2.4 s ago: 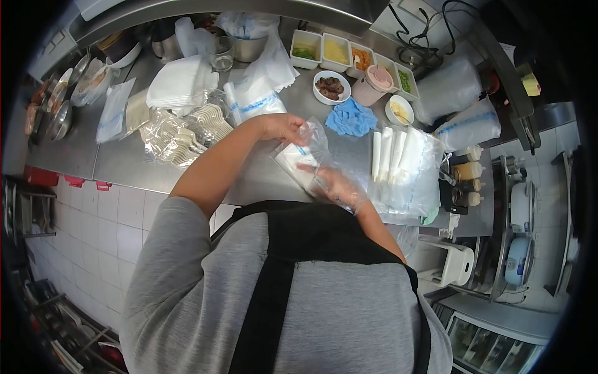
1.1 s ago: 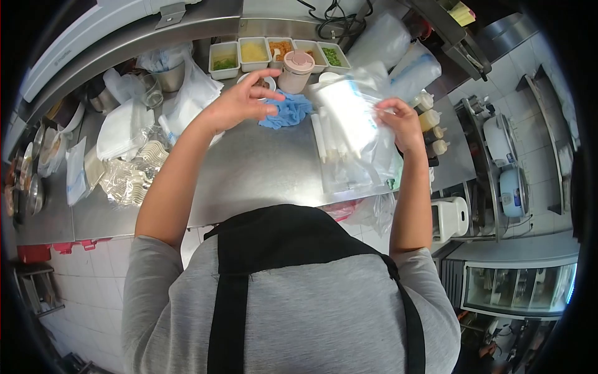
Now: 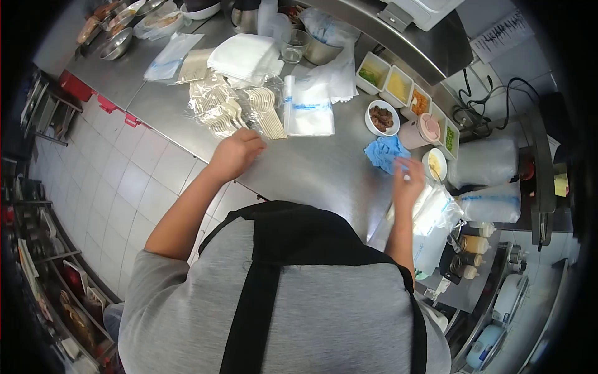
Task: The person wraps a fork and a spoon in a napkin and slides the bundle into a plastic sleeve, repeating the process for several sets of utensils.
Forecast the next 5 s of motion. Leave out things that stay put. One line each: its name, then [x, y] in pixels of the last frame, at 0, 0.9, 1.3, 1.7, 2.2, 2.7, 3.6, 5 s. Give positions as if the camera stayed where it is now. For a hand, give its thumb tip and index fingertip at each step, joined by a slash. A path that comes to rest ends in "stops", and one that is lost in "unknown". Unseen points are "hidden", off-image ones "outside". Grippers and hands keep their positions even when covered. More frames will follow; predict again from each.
cream plastic fork: hidden [291, 122] [339, 167] [354, 178] [356, 181] [358, 182] [361, 185] [298, 153]
clear bag of plastic forks: [219, 110] [219, 110] [213, 108] [215, 112] [240, 127] [243, 118] [254, 127] [234, 138]
left hand: [256, 149]/[260, 144] [248, 137]/[252, 132] [255, 134]/[254, 132] [252, 133]/[256, 133] [272, 141]/[275, 138] [271, 147]/[277, 141] [270, 126]/[270, 123] [231, 142]/[236, 115]
right hand: [397, 165]/[400, 161] [301, 135]/[305, 134] [352, 183]/[357, 173] [355, 191]/[359, 187] [358, 195]/[362, 191] [359, 196]/[363, 191] [362, 198]/[365, 195] [297, 156]/[296, 145]

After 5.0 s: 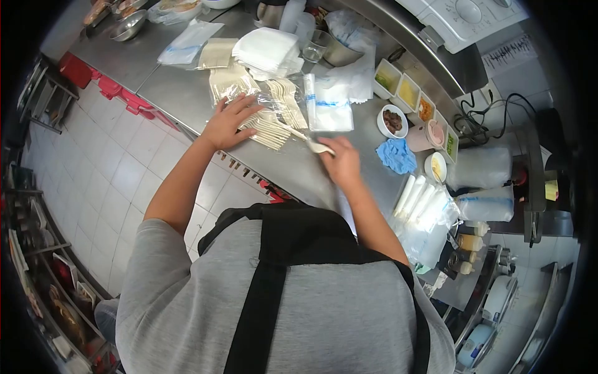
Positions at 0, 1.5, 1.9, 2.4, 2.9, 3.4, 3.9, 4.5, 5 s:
cream plastic fork: [321, 148] [381, 164] [379, 167] [374, 169] [374, 169] [394, 176] [353, 171] hidden hidden
cream plastic spoon: [296, 133] [378, 168] [375, 166] [371, 168] [370, 169] [392, 176] [350, 169] hidden hidden
clear bag of plastic forks: [259, 128] [271, 124] stops
white paper napkin: [266, 49] [266, 49] [271, 48] [269, 47] [270, 48] [352, 80] [343, 175] [350, 170] [346, 164]
left hand: [254, 132]/[261, 106] [252, 63]/[264, 44] [250, 58]/[259, 48] [247, 57]/[254, 49] [252, 56]/[255, 49] [342, 93]/[350, 88] [326, 193]/[335, 190] [348, 170]/[354, 159] [349, 154]/[351, 144]
right hand: [321, 150]/[320, 140] [382, 175]/[386, 170] [375, 176]/[381, 174] [376, 182]/[381, 178] [376, 182]/[381, 179] [392, 189]/[398, 186] [359, 181]/[364, 173] [361, 179]/[365, 176] [363, 158]/[369, 152]

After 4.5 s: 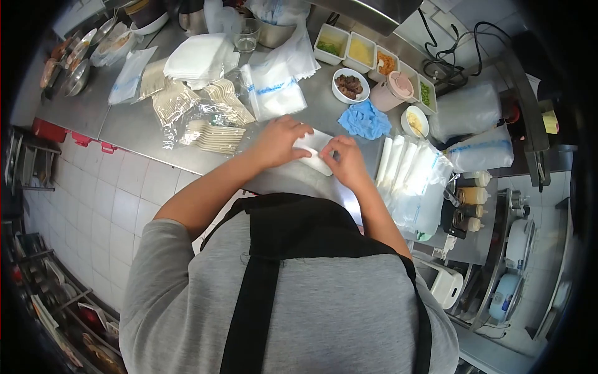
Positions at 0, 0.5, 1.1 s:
white paper napkin: [314, 150] [312, 142] [360, 169]
left hand: [304, 152]/[307, 139] [306, 133]/[306, 123] [297, 64]/[296, 55]
right hand: [322, 158]/[326, 154] [322, 133]/[327, 126] [365, 171]/[375, 154]

